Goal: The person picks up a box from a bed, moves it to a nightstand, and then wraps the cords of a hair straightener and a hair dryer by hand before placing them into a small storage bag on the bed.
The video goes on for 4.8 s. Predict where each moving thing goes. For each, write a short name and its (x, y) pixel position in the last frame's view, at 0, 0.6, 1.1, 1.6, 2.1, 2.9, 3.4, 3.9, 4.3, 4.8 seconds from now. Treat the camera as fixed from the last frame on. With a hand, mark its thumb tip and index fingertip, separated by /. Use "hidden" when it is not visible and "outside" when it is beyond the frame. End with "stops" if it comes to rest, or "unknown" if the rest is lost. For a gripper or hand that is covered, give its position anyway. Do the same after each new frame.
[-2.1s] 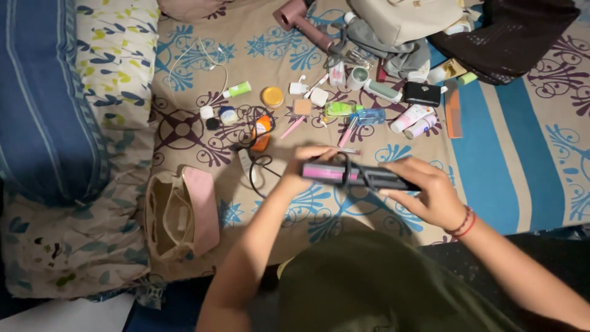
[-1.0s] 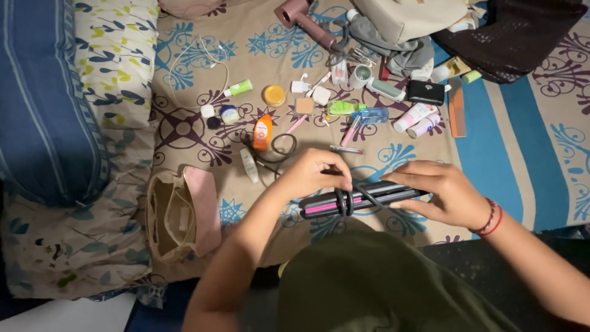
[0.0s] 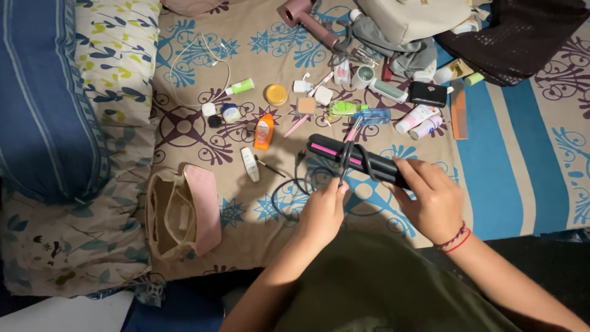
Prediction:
black and pink hair straightener: (365, 161) (371, 190) (367, 200) (369, 169) (370, 162) (372, 194) (365, 192) (355, 175) (363, 159) (367, 183)
left hand: (345, 189)/(344, 185) (354, 191)/(334, 189) (348, 175)/(348, 184) (330, 175)/(338, 178) (339, 192)/(335, 185) (352, 189)/(332, 182) (335, 156)/(339, 172) (316, 171)/(328, 177) (337, 184)/(329, 188) (345, 193)/(323, 191)
right hand: (392, 180)/(396, 161) (399, 198)/(393, 176) (393, 217)/(388, 187) (385, 190)/(392, 165) (387, 181)/(395, 161) (399, 209)/(395, 181) (392, 213)/(387, 183) (373, 194)/(379, 168) (382, 182)/(392, 159) (395, 198)/(394, 172)

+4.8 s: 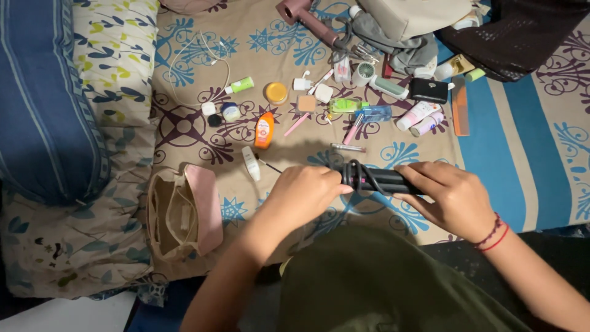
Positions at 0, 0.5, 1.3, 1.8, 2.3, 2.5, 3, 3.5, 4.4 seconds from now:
black and pink hair straightener: (371, 181) (373, 208) (369, 168) (372, 161) (381, 191) (377, 206) (373, 181) (378, 161) (382, 199)
left hand: (348, 191)/(326, 190) (342, 189)/(339, 196) (323, 165)/(333, 164) (342, 184)/(330, 190) (359, 209)/(341, 197) (358, 209)/(346, 193) (344, 145)/(346, 155) (342, 175)/(340, 184) (363, 194)/(340, 184)
right hand: (399, 196)/(397, 170) (407, 224)/(395, 191) (387, 191)/(397, 164) (394, 185)/(405, 159) (415, 212)/(407, 176) (419, 222)/(407, 189) (401, 206)/(402, 174) (399, 187)/(410, 157) (420, 219)/(413, 185)

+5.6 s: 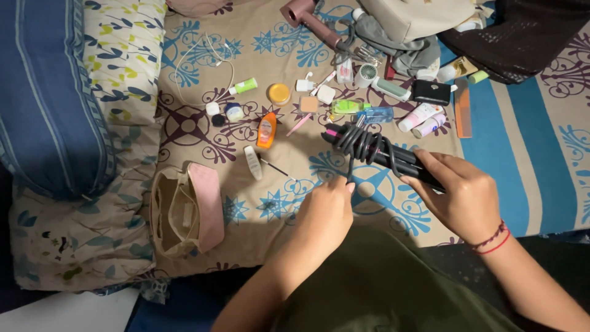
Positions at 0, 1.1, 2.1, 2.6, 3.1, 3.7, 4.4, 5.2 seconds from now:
black and pink hair straightener: (385, 156) (377, 175) (379, 163) (373, 190) (369, 192) (366, 194) (346, 191) (338, 207)
left hand: (350, 187)/(341, 195) (342, 173)/(345, 173) (352, 206)/(349, 216) (356, 187)/(326, 194) (356, 173)/(340, 175) (347, 176)/(359, 175) (288, 165)/(329, 158) (309, 154)/(345, 173)
right hand: (407, 181)/(416, 152) (402, 200)/(404, 170) (398, 183)/(404, 161) (394, 211)/(388, 179) (395, 211)/(392, 180) (393, 215)/(388, 182) (361, 213)/(369, 190) (386, 188)/(365, 167)

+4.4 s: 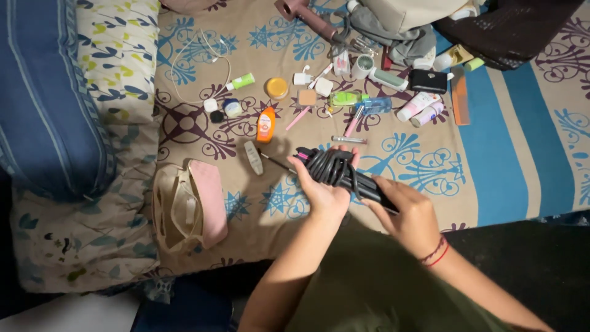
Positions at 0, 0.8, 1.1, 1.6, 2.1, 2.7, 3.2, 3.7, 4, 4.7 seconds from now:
black and pink hair straightener: (348, 180) (340, 197) (362, 187) (418, 129) (373, 83) (364, 79) (359, 139) (357, 189) (356, 193) (357, 175)
grey cloth storage bag: (395, 39) (395, 39) (395, 39) (395, 39) (395, 39) (399, 57) (387, 81) (385, 133) (392, 133) (390, 131)
left hand: (289, 157)/(330, 149) (310, 145)/(347, 163) (336, 141)/(368, 157) (382, 90)/(408, 99) (347, 53)/(370, 57) (338, 51)/(363, 58) (330, 111)/(353, 114) (325, 160)/(348, 163) (324, 163)/(353, 167) (332, 153)/(357, 155)
right hand: (364, 201)/(372, 178) (388, 175)/(366, 156) (426, 156)/(390, 149) (456, 71)/(424, 78) (381, 55)/(375, 48) (375, 67)/(374, 59) (385, 124)/(383, 113) (386, 169)/(391, 166) (359, 161)/(365, 148) (354, 165)/(360, 160)

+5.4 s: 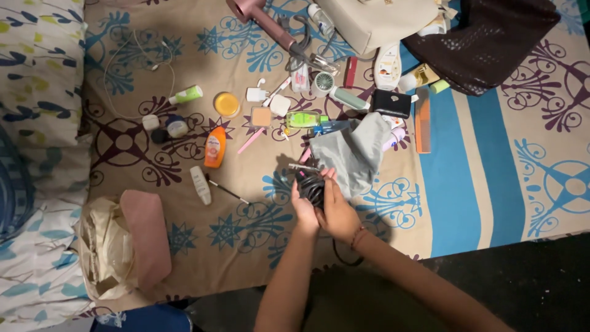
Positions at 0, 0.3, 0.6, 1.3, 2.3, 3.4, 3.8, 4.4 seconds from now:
black and pink hair straightener: (316, 195) (322, 192) (341, 200) (340, 206) (371, 202) (376, 221) (370, 217) (338, 182)
grey cloth storage bag: (352, 153) (352, 153) (352, 153) (362, 154) hidden (327, 164) (330, 174) (328, 168)
left hand: (302, 173)/(320, 169) (304, 169)/(323, 167) (306, 160)/(312, 149) (337, 149)/(336, 154) (311, 149)/(305, 141) (338, 218)/(351, 171) (352, 227)/(357, 173) (305, 206)/(298, 160)
right hand: (315, 209)/(326, 177) (319, 203)/(333, 172) (336, 208)/(351, 181) (335, 213)/(347, 186) (350, 198)/(366, 167) (356, 225)/(360, 205) (340, 191)/(349, 187) (359, 205)/(360, 183)

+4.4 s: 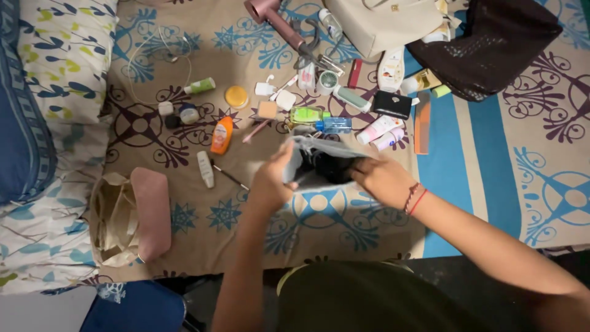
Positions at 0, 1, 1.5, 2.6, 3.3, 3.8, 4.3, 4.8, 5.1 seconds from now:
grey cloth storage bag: (323, 155) (277, 186) (281, 183) stops
pink hair dryer: (273, 17) (273, 17) (273, 17) (267, 10) (268, 26) (326, 63) (376, 112) (373, 118) (375, 124)
left hand: (297, 187)/(293, 143) (288, 243)/(291, 236) (300, 189)/(287, 175) (286, 53)/(267, 38) (269, 72)/(245, 60) (286, 98)/(255, 83) (318, 115)/(311, 106) (308, 123)/(305, 120) (303, 125)/(307, 126)
right hand: (349, 191)/(352, 171) (338, 193)/(333, 191) (332, 183)/(330, 160) (296, 64)/(294, 37) (302, 75)/(304, 55) (367, 132)/(355, 119) (402, 175)/(384, 167) (378, 155)/(376, 153) (383, 158)/(379, 162)

